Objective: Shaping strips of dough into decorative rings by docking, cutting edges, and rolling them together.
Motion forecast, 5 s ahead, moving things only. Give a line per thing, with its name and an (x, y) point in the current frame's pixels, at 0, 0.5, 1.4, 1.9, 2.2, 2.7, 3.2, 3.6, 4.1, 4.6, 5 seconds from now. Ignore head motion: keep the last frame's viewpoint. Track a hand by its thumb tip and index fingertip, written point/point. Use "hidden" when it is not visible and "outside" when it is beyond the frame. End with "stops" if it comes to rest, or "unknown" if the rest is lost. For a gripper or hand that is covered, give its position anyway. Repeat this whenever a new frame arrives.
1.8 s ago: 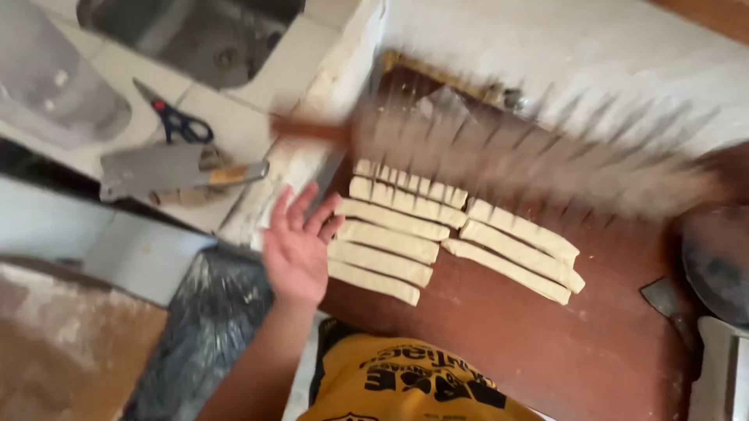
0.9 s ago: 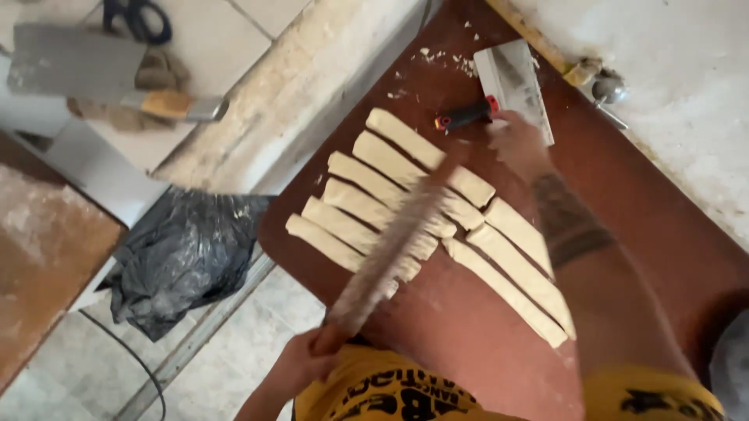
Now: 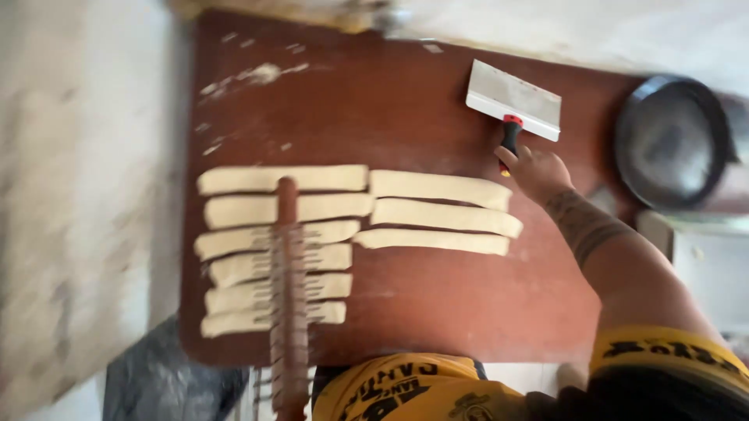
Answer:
spiked wooden dough docker roller: hidden hidden (373, 310) (378, 250) (276, 237) (261, 240) (326, 276) (185, 271) (214, 260) (313, 272) (386, 247)
wide scraper with red and black handle: (513, 110) (634, 131) hidden hidden hidden hidden hidden hidden hidden hidden hidden
right hand: (511, 167)/(501, 152) (585, 183)/(591, 169) (578, 186)/(598, 159) (393, 149)/(399, 152) (263, 133)/(277, 127) (240, 142)/(250, 120) (316, 171)/(322, 161) (187, 154)/(190, 145) (228, 150)/(249, 123) (310, 170)/(316, 167) (402, 127)/(414, 137)

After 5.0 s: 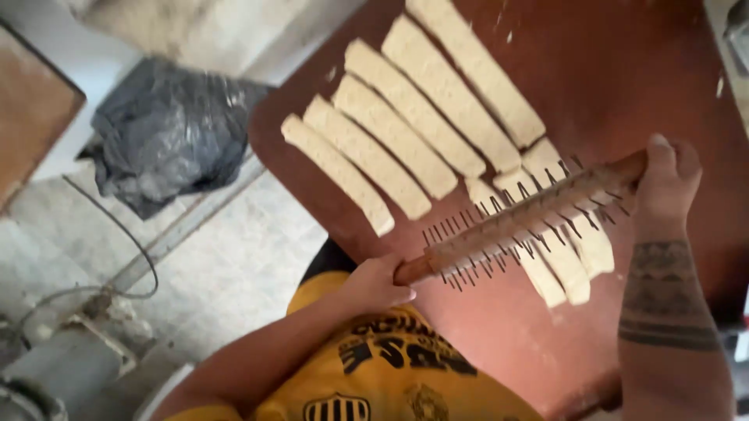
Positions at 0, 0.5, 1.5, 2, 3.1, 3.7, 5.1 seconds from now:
spiked wooden dough docker roller: (521, 220) (385, 9) (565, 255) (533, 212) (540, 205) (575, 287) (511, 230)
left hand: (406, 291)/(409, 280) (307, 127)/(293, 113) (466, 316)/(464, 308) (442, 283)/(430, 276) (442, 274)/(424, 248) (490, 343)/(490, 324) (412, 298)/(409, 291)
right hand: (652, 136)/(651, 156) outside (644, 200)/(661, 188) unknown

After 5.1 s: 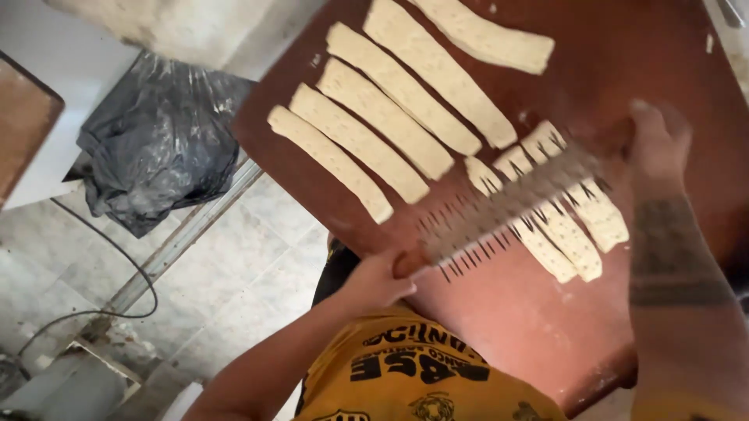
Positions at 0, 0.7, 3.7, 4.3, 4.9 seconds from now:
spiked wooden dough docker roller: (511, 203) (396, 105) hidden hidden hidden
steel cleaver: hidden outside outside outside (567, 392)
left hand: (415, 283)/(412, 276) (304, 190)/(296, 176) outside (414, 289)/(377, 181) (458, 318)/(471, 314)
right hand: (634, 104)/(645, 121) outside (463, 261)/(466, 252) (507, 326)/(485, 306) (541, 396)/(543, 388)

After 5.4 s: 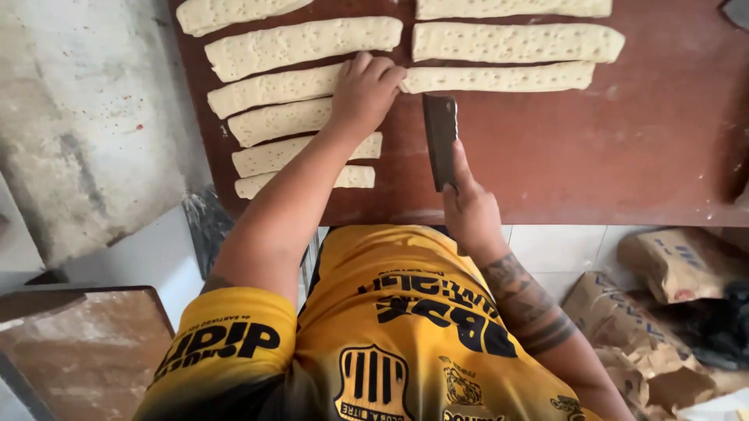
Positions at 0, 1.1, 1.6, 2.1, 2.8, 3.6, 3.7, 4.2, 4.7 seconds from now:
steel cleaver: (442, 146) (437, 130) (457, 135) (481, 138) (511, 124) (554, 117) (556, 132) (586, 134) (617, 119)
left hand: (392, 83)/(399, 76) (406, 86)/(411, 71) (420, 78)/(429, 68) (443, 82)/(451, 69) (479, 81)/(490, 68) (523, 79)/(536, 64) (515, 80)/(536, 64) (542, 77)/(561, 62) (575, 72)/(581, 64)
right hand: (452, 191)/(457, 143) (441, 182)/(451, 131) (459, 185)/(472, 137) (481, 187)/(498, 139) (507, 180)/(524, 130) (550, 168)/(567, 124) (553, 178)/(570, 133) (583, 182)/(605, 137) (606, 170)/(637, 125)

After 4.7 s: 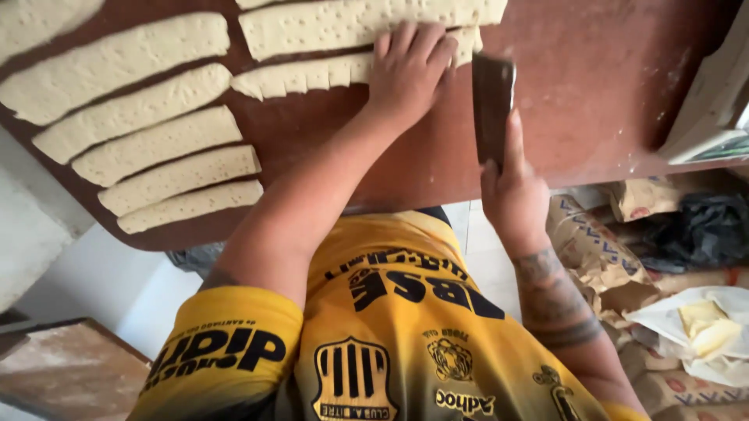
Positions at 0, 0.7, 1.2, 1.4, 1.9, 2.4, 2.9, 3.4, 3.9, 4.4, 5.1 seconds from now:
steel cleaver: (493, 113) (596, 93) (597, 101) stops
dough strip: (355, 69) (355, 69) (354, 84) (348, 98) (410, 221) (420, 172) (418, 175) (419, 178) (430, 173) (429, 168) (421, 171)
left hand: (442, 57)/(443, 50) (243, 87)/(234, 68) (261, 111)/(254, 102) (276, 110)/(258, 90) (351, 162)/(355, 123) (422, 139)/(430, 130) (415, 144)/(416, 139) (422, 143)/(421, 133) (426, 170)/(432, 160) (425, 188)/(433, 159) (410, 165)/(420, 149)
right hand: (491, 168)/(517, 117) (575, 143)/(606, 117) (452, 53)/(471, 57) (444, 79)/(468, 85) (470, 171)/(479, 163) (446, 147)/(442, 124) (446, 149)/(444, 135) (427, 150)/(438, 139) (431, 133)/(441, 121) (428, 126)/(440, 119) (418, 153)/(432, 138)

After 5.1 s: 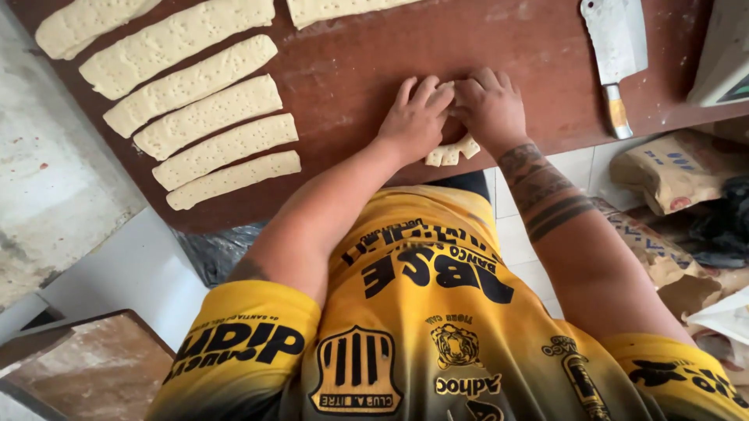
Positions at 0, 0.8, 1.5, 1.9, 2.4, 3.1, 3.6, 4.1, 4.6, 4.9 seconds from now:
steel cleaver: (616, 51) (616, 51) (616, 51) (616, 51) (616, 51) (623, 29) (612, 88) (393, 170) (404, 182) (401, 166)
dough strip: (452, 129) (444, 125) outside outside outside outside outside hidden hidden hidden
dough strip: (345, 7) (345, 7) (345, 7) (345, 7) outside (450, 90) stops
left hand: (442, 113)/(451, 98) (451, 135)/(419, 139) outside outside outside (368, 129)/(351, 108) (369, 137)/(357, 114) (359, 142)/(353, 134) (358, 149)/(353, 135) (363, 140)/(359, 134)
right hand: (448, 105)/(461, 89) (457, 106)/(451, 90) outside outside outside (603, 78)/(658, 50) (585, 138)/(596, 130) (409, 208)/(407, 175) (417, 224)/(418, 183) (418, 212)/(412, 165)

